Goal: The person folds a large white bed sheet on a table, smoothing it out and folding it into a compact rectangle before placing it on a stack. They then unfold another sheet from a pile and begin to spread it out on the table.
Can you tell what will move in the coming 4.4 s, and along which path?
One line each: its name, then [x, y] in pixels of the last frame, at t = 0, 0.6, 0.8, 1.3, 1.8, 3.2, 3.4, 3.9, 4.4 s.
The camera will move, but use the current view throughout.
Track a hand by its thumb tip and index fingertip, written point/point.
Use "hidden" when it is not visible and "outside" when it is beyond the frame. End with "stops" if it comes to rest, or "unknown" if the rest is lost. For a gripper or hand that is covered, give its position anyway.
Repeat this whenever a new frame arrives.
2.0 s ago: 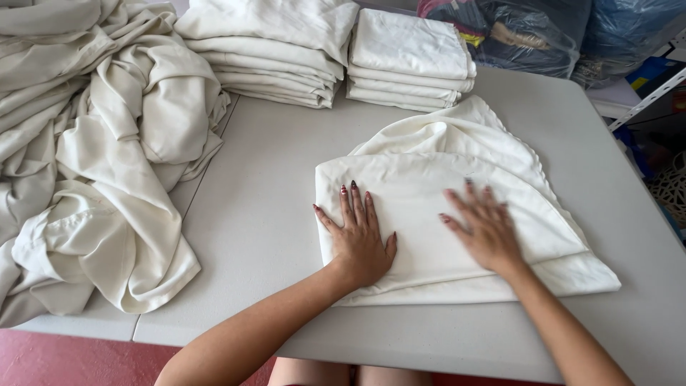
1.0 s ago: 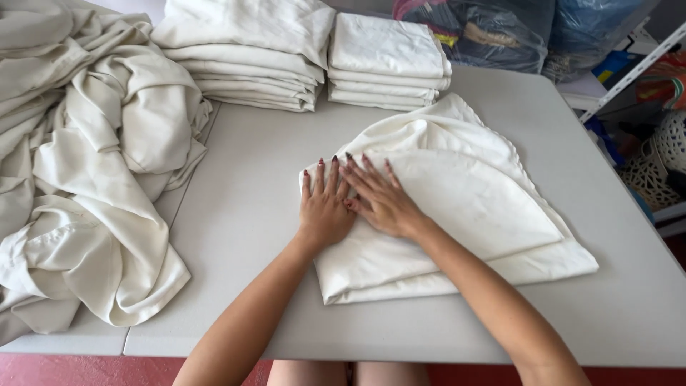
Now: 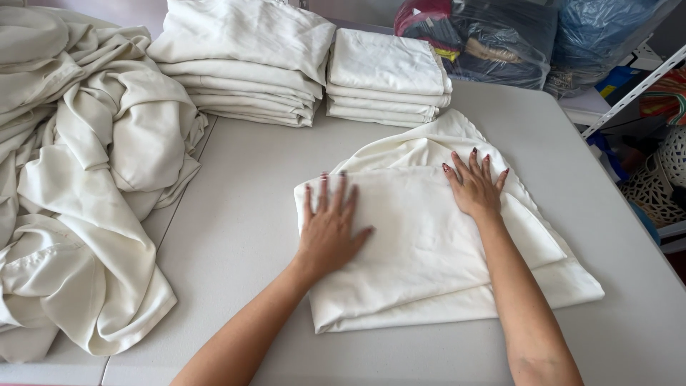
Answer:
white bed sheet: [434, 231] [433, 219] [434, 232] [440, 256] [443, 262] [443, 259] [440, 255] [445, 259] [356, 260]
left hand: [374, 235]/[363, 192] [411, 305]/[428, 281] [407, 320]/[425, 300] [428, 213]/[427, 193] [420, 193]/[415, 170] [387, 162]/[384, 150] [337, 188]/[308, 174] [340, 245]/[322, 242] [237, 213]/[245, 211]
right hand: [445, 166]/[453, 153] [444, 169]/[452, 152] [448, 185]/[457, 169] [455, 162]/[457, 155] [425, 169]/[429, 154] [408, 270]/[412, 232] [442, 240]/[450, 213] [447, 235]/[455, 212] [351, 260]/[354, 225]

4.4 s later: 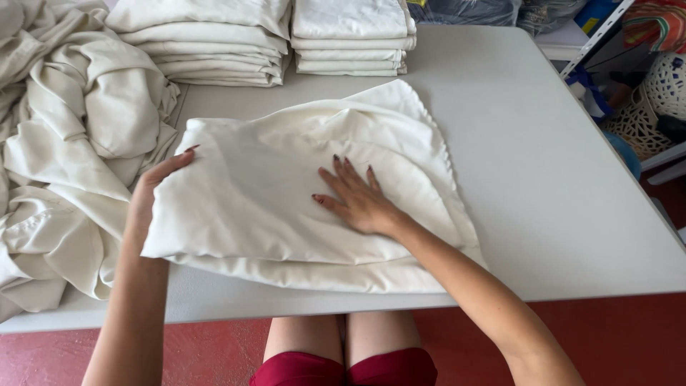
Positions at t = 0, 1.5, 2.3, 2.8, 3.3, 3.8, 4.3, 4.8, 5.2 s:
white bed sheet: [322, 195] [393, 198] [388, 195] stops
left hand: [200, 156]/[210, 157] [417, 200]/[404, 159] [462, 280]/[479, 235] [463, 308]/[482, 247] [406, 181]/[402, 163] [345, 133]/[334, 117] [372, 141]/[373, 126] [421, 148]/[416, 128] [393, 121]/[385, 103]
right hand: [319, 197]/[322, 169] [433, 183]/[430, 154] [385, 162]/[367, 152] [371, 149]/[357, 132] [374, 147]/[364, 122] [337, 244]/[319, 213] [339, 245]/[318, 215] [341, 246]/[324, 217] [342, 245]/[325, 215]

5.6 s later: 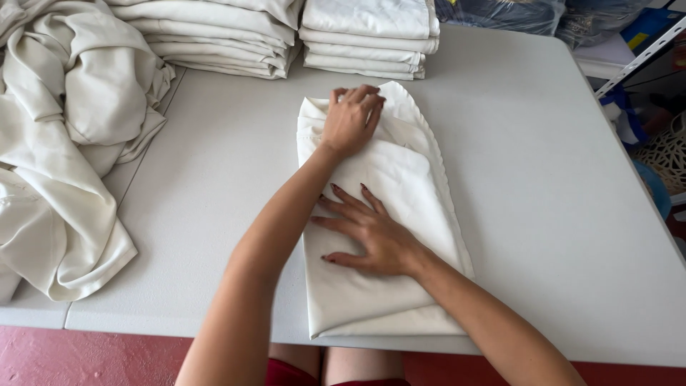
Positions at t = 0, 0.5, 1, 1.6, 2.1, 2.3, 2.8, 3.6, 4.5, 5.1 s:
white bed sheet: [381, 212] [382, 221] [379, 223] [375, 202] [386, 177] [382, 183] [375, 213] [377, 251] stops
left hand: [383, 109]/[384, 107] [342, 213]/[355, 199] [319, 272]/[356, 259] [369, 273]/[387, 260] [329, 141]/[352, 169] [343, 168]/[365, 192] [363, 291]/[398, 288] [368, 275]/[401, 262] [337, 221]/[357, 203] [309, 287]/[356, 275]
right hand: [327, 257]/[315, 222] [429, 159]/[410, 154] [406, 208]/[389, 201] [418, 194]/[383, 215] [481, 186]/[443, 159] [456, 225]/[444, 200] [448, 256]/[420, 252] [437, 328]/[414, 293] [439, 320]/[415, 291] [434, 275]/[401, 265]

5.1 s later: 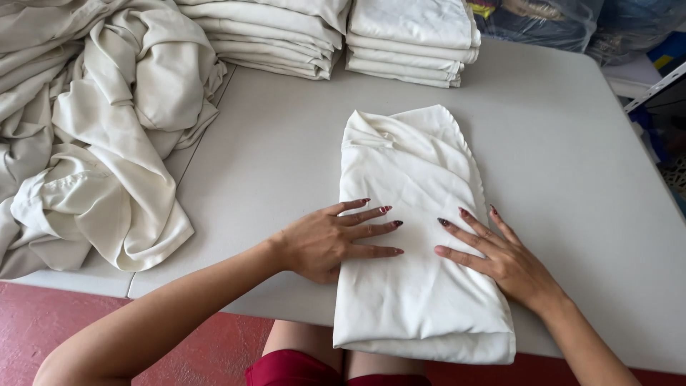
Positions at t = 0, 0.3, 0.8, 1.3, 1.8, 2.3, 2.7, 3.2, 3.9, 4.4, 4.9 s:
white bed sheet: [418, 238] [420, 237] [433, 182] [419, 177] [416, 176] [419, 182] [418, 183] [422, 179] [412, 183] [413, 175] [420, 179]
left hand: [352, 264]/[399, 254] [358, 274]/[400, 265] [373, 162]/[380, 177] [374, 163]/[368, 168] [369, 167]/[339, 131] [387, 186]/[378, 148] [387, 185]/[370, 150] [390, 166]/[388, 139] [346, 133]/[346, 124] [356, 121]/[355, 121] [372, 127]/[371, 120]
right hand: [468, 260]/[438, 249] [460, 273]/[434, 254] [491, 216]/[489, 206] [465, 169]/[463, 179] [452, 161]/[479, 124] [389, 163]/[387, 141] [399, 162]/[392, 146] [396, 165]/[393, 148] [424, 156]/[430, 138] [398, 154]/[407, 134] [381, 170]/[382, 149]

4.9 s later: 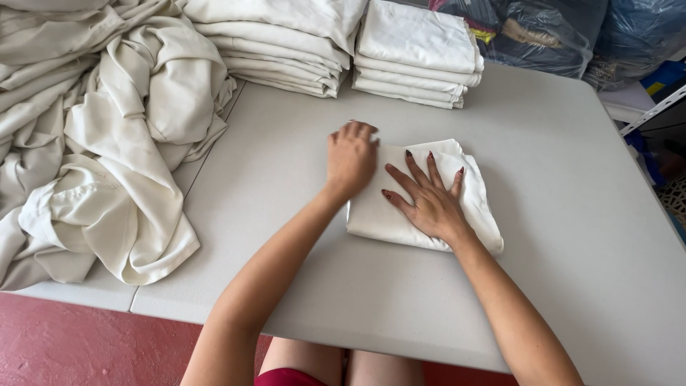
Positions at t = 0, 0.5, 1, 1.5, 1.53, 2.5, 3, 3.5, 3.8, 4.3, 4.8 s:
white bed sheet: [423, 196] [422, 192] [418, 198] [421, 199] [421, 200] [458, 71] outside [422, 19] stops
left hand: [376, 144]/[375, 136] [413, 181]/[397, 154] [412, 178]/[396, 158] [370, 176]/[340, 188] [374, 178]/[342, 191] [410, 48]/[393, 39] outside [395, 10]/outside [415, 15]/[408, 1] [414, 20]/[407, 6] [409, 29]/[401, 23]
right hand: [385, 187]/[386, 166] [408, 180]/[404, 166] [446, 184]/[445, 165] [486, 185]/[493, 205] [479, 188]/[490, 207] [505, 85]/[508, 75] outside [445, 5]/outside [422, 10]/[426, 5] [422, 19]/[428, 10] [422, 19]/[430, 18]

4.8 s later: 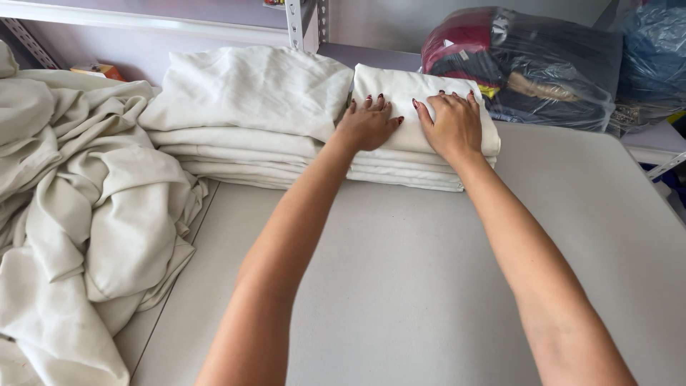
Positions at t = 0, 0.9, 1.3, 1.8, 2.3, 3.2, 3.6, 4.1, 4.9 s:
white bed sheet: hidden outside outside outside outside outside [110, 374] [242, 359] [356, 347]
left hand: [400, 116]/[391, 104] [145, 250]/[132, 201] [33, 305]/outside [27, 324]/outside outside outside outside outside [330, 363]/[350, 359]
right hand: [415, 105]/[426, 99] [410, 200]/[421, 150] [338, 348]/[342, 286] outside/[280, 380] outside/[283, 372] outside/[278, 360] outside/[335, 367] outside/[462, 367] [563, 328]/[550, 310]

